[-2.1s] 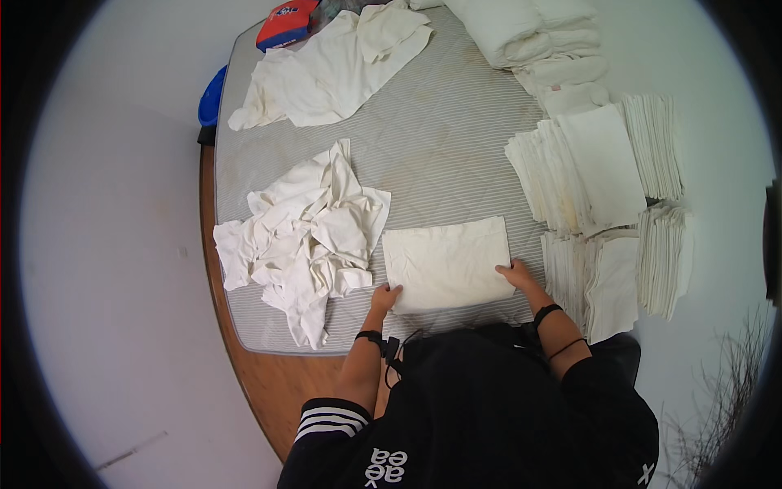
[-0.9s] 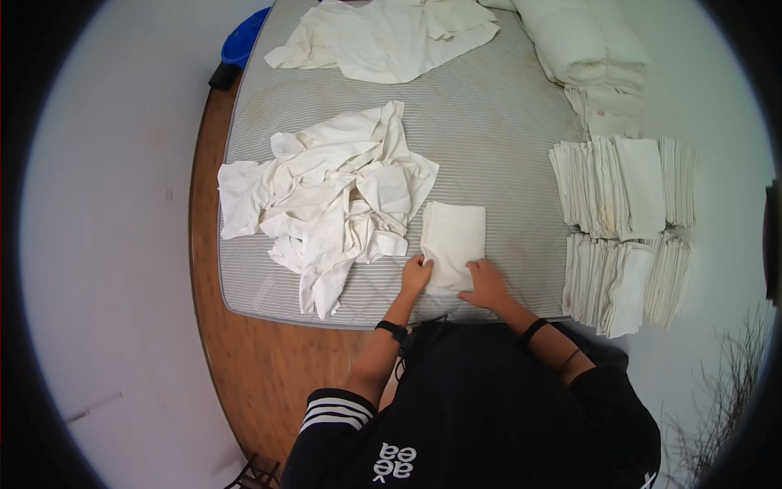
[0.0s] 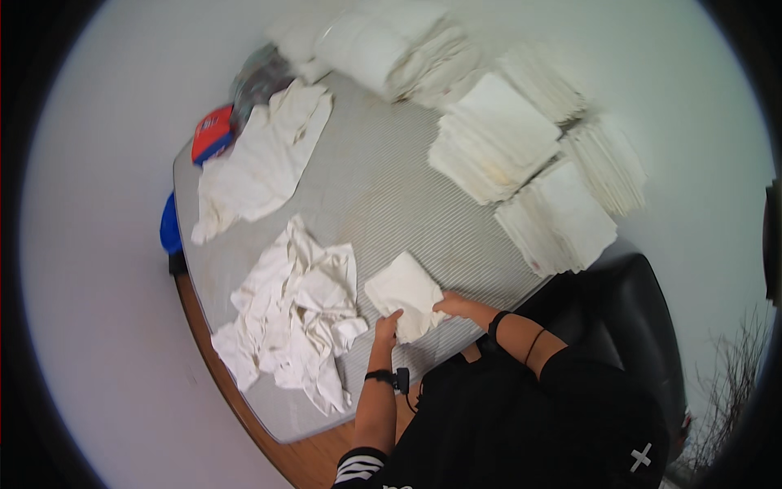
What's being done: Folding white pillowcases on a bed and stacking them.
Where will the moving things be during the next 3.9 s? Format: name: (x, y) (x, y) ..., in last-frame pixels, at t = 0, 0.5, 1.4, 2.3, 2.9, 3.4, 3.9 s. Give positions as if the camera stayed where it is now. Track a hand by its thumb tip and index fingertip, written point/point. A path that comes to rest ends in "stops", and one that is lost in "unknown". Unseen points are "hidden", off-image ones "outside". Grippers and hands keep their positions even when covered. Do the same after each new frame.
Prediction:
white pillowcase: (404, 295) (555, 222) (584, 209) stops
white pillowcase: (313, 364) (313, 364) (313, 364) (336, 337) (405, 314) (456, 303) (444, 291)
left hand: (401, 310)/(400, 310) (534, 252)/(525, 233) (410, 315)/(406, 313) (383, 325)/(389, 325) (393, 316)/(396, 307) (389, 302)/(388, 297) (384, 294)/(379, 277)
right hand: (434, 308)/(434, 303) (584, 242)/(581, 221) (538, 246)/(533, 237) (405, 346)/(400, 334) (414, 277)/(405, 281) (472, 248)/(477, 244) (466, 261)/(458, 253)

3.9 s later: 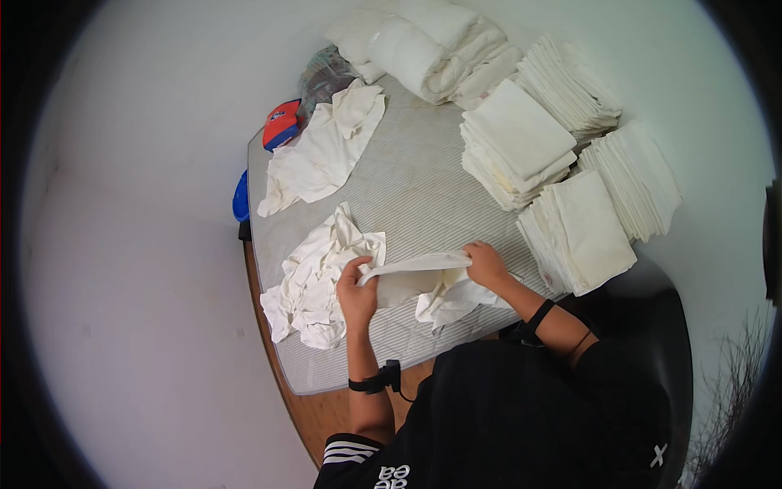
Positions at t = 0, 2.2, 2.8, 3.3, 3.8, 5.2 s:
white pillowcase: (434, 285) (419, 271) (333, 201) (444, 283) (454, 319) (458, 304)
left hand: (374, 276)/(371, 262) (340, 283)/(336, 276) (278, 273)/(276, 255) (418, 378)/(421, 373) (397, 333)/(397, 332) (406, 283)/(407, 282)
right hand: (471, 262)/(466, 254) (485, 198)/(488, 198) (500, 161)/(480, 148) (546, 326)/(542, 324) (528, 274)/(523, 272) (512, 262)/(509, 257)

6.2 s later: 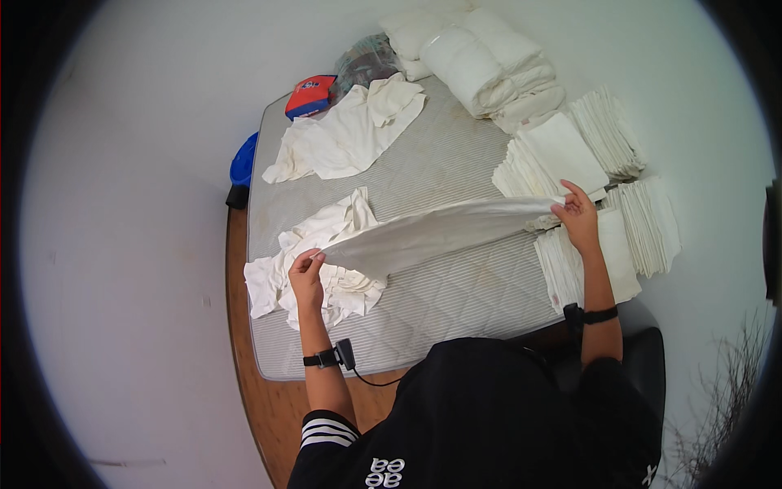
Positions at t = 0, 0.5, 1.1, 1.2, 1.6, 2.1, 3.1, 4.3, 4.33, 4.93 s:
white pillowcase: (440, 232) (461, 304) (457, 293) (460, 294) (469, 297) (439, 307) (452, 312) (613, 265) (610, 265) (606, 256)
left hand: (325, 258)/(320, 247) (387, 364)/(388, 362) (383, 307)/(372, 306) (391, 316)/(382, 317) (412, 329)/(412, 329) (413, 316)/(412, 318) (424, 321)/(425, 319) (596, 246)/(600, 222) (594, 247)/(597, 223) (566, 245)/(561, 223)
right hand: (557, 212)/(560, 194) (551, 328)/(551, 325) (530, 266)/(538, 259) (527, 279)/(537, 275) (539, 276)/(545, 270) (430, 324)/(436, 312) (473, 311)/(480, 308) (593, 276)/(619, 266) (587, 280)/(614, 268) (598, 282)/(617, 272)

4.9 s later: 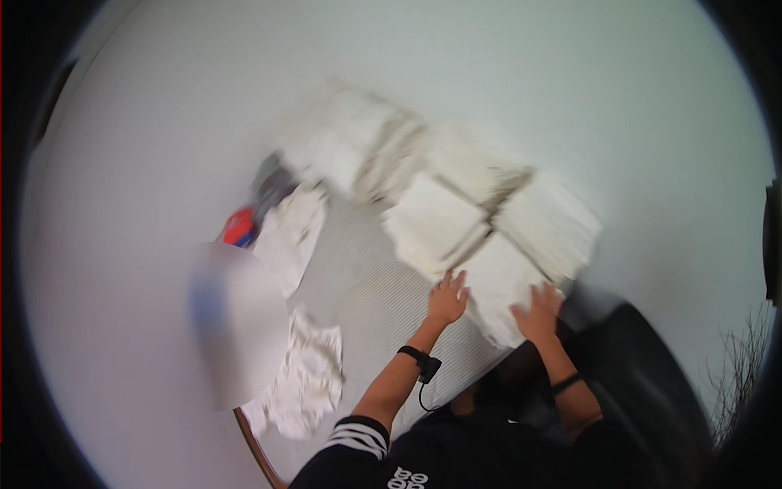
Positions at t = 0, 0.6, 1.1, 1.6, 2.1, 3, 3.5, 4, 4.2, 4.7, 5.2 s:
white pillowcase: hidden (327, 371) (327, 361) (344, 368) (374, 353) (430, 343) (422, 340) (414, 338) (416, 343) (399, 364) (389, 382)
left hand: (469, 291)/(459, 272) (347, 429)/(345, 432) (329, 372)/(332, 377) (364, 378)/(365, 374) (336, 397)/(336, 395) (389, 400)/(368, 395) (411, 381)/(417, 383) (409, 370)/(412, 362) (383, 361)/(387, 356) (361, 381)/(352, 362) (347, 353)/(346, 350)
right hand: (517, 308)/(534, 287) (407, 394)/(411, 389) (375, 407)/(380, 402) (377, 374)/(377, 373) (407, 344)/(398, 334) (448, 375)/(452, 369) (405, 393)/(398, 376) (405, 364)/(396, 364) (413, 355)/(404, 357) (393, 345)/(394, 342) (365, 378)/(365, 355)

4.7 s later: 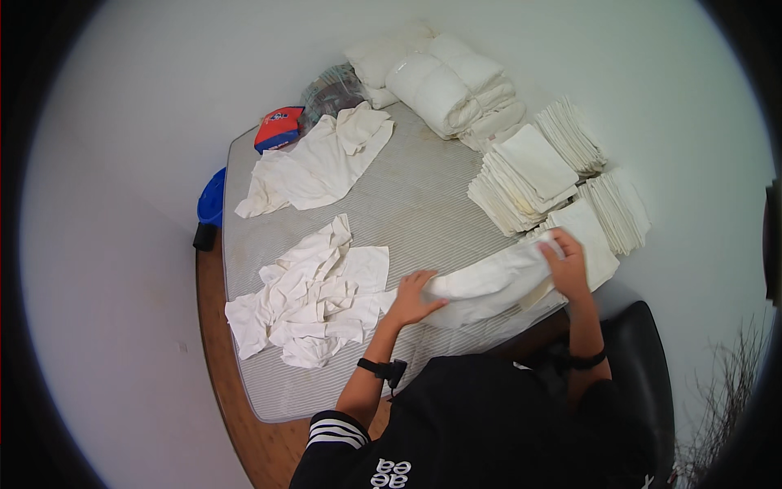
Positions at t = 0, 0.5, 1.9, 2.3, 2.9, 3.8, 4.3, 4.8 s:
white pillowcase: (486, 286) (464, 307) (454, 321) (434, 261) (419, 166) (451, 331) (447, 326) (450, 334)
left hand: (442, 298)/(436, 274) (457, 255)/(452, 253) (389, 367)/(388, 370) (331, 261)/(331, 265) (314, 233)/(320, 227) (381, 354)/(382, 358) (368, 318)/(364, 320) (372, 321)/(371, 323)
right hand: (541, 245)/(541, 242) (461, 290)/(470, 264) (530, 332)/(523, 331) (499, 194)/(492, 190) (528, 163)/(523, 160) (525, 315)/(522, 310) (505, 277)/(505, 274) (516, 309)/(517, 310)

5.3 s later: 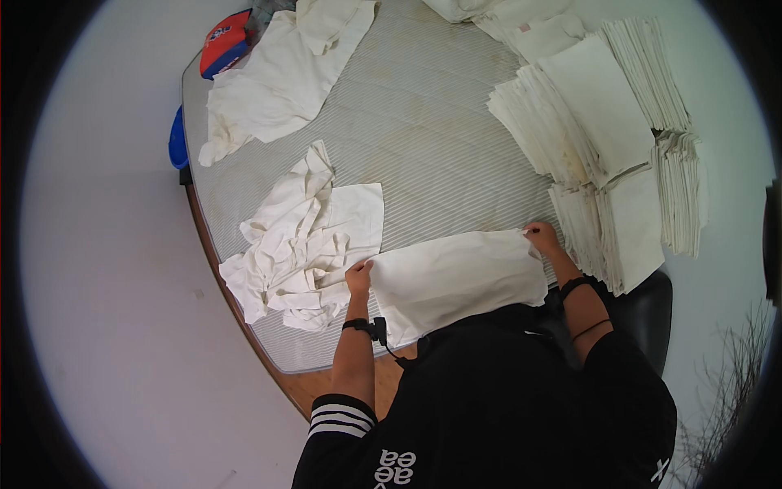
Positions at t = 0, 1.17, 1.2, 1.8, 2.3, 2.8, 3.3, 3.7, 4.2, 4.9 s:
white pillowcase: (457, 280) (453, 293) (455, 299) (433, 301) (432, 294) (429, 290) (390, 259) (434, 299) (414, 228) (455, 263)
left hand: (372, 260)/(371, 260) (348, 322)/(350, 320) (349, 329)/(351, 328) (357, 323)/(357, 324) (366, 349)/(364, 347) (365, 336)/(364, 334) (286, 322)/(282, 314) (293, 332)/(291, 327) (286, 266)/(273, 258) (376, 315)/(374, 311)
right hand: (526, 234)/(525, 230) (544, 294)/(539, 291) (546, 301)/(541, 299) (468, 250)/(465, 249) (453, 225)/(452, 222) (454, 223)/(454, 219) (534, 200)/(528, 192) (585, 204)/(579, 194) (568, 164)/(564, 154) (550, 244)/(548, 236)

